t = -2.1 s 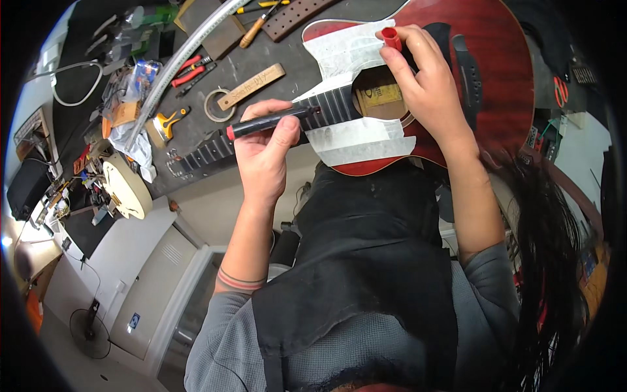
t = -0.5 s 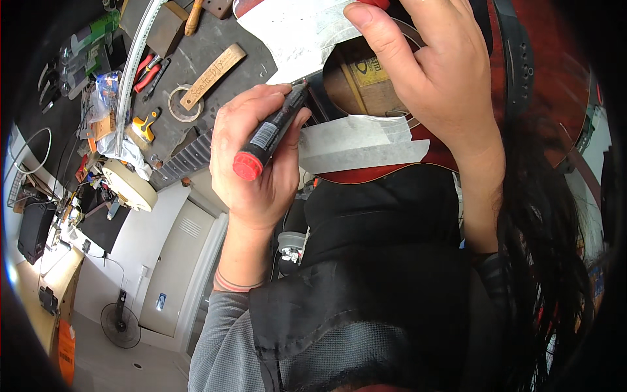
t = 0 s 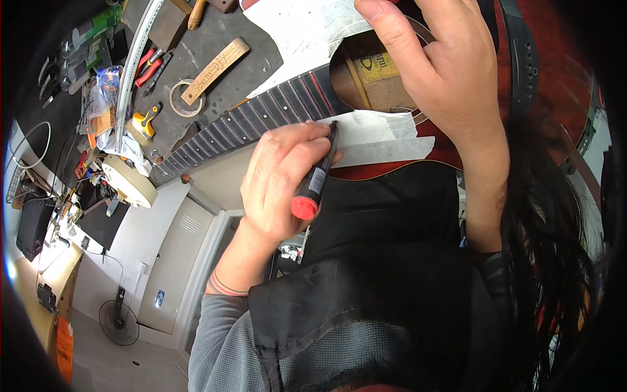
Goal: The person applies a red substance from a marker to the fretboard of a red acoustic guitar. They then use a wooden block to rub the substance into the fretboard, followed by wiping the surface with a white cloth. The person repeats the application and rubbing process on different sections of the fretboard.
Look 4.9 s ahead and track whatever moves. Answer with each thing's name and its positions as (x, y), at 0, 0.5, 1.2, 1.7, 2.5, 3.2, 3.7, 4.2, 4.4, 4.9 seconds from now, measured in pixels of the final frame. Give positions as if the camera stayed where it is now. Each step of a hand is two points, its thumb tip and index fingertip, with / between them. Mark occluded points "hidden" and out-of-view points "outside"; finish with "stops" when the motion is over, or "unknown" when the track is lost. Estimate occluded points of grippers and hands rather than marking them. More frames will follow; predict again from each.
black marker with red end: (317, 173) (261, 126) (271, 116) (318, 179) (247, 113) (293, 177) (236, 119) (253, 128) (265, 139) (286, 173)
left hand: (332, 151)/(320, 136) (302, 113)/(259, 94) (303, 102)/(272, 80) (333, 154)/(319, 143) (292, 102)/(252, 80) (315, 151)/(299, 140) (278, 107)/(236, 87) (291, 109)/(256, 95) (298, 119)/(268, 107) (311, 149)/(289, 139)

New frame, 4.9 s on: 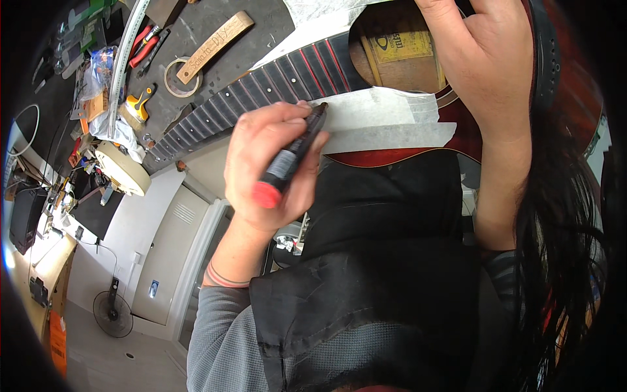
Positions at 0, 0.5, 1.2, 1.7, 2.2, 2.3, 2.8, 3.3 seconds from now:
black marker with red end: (292, 155) (223, 97) (264, 125) (246, 135) (215, 98) (218, 99) (274, 153) (210, 111)
left hand: (320, 130)/(297, 115) (272, 81)/(226, 61) (301, 103)/(265, 90) (287, 116)/(245, 99) (260, 84)/(213, 66) (264, 83)/(216, 65) (302, 126)/(272, 115) (249, 98)/(205, 83)

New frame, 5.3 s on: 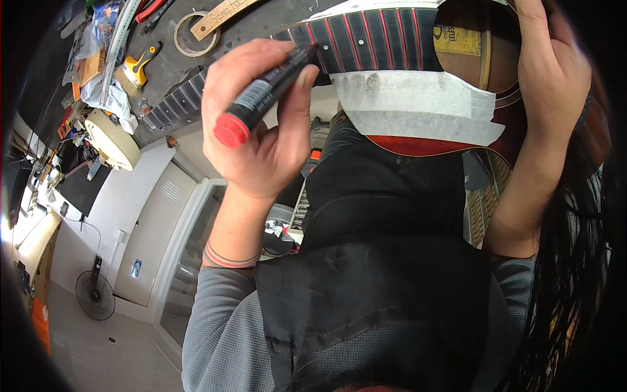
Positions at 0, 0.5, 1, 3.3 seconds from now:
black marker with red end: (267, 90) (231, 89) (225, 67) (268, 139)
left hand: (303, 71)/(269, 47) (279, 73)/(235, 50) (271, 51)/(223, 31) (288, 110)/(262, 97)

